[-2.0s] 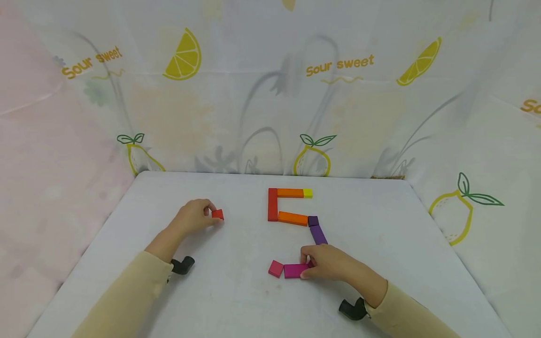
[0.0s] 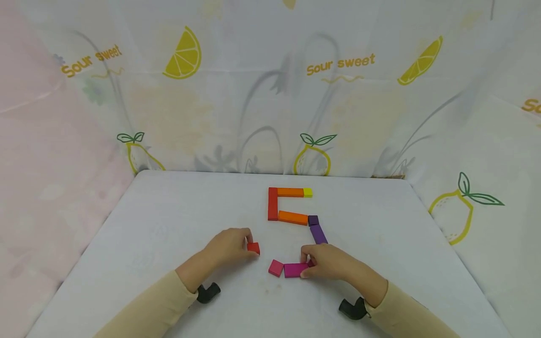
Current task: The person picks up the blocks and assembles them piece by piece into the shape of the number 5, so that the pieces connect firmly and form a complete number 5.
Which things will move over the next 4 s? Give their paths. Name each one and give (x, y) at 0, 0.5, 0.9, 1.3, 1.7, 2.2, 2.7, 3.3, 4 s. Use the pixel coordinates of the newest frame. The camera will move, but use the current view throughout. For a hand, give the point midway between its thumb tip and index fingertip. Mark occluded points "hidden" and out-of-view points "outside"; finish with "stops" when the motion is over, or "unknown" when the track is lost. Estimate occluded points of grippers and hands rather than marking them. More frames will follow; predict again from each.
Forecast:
small red block: (254, 248) (255, 251) (255, 250) (260, 251) (261, 253) (263, 254) stops
left hand: (249, 252) (252, 254) (252, 251) (255, 254) (259, 256) stops

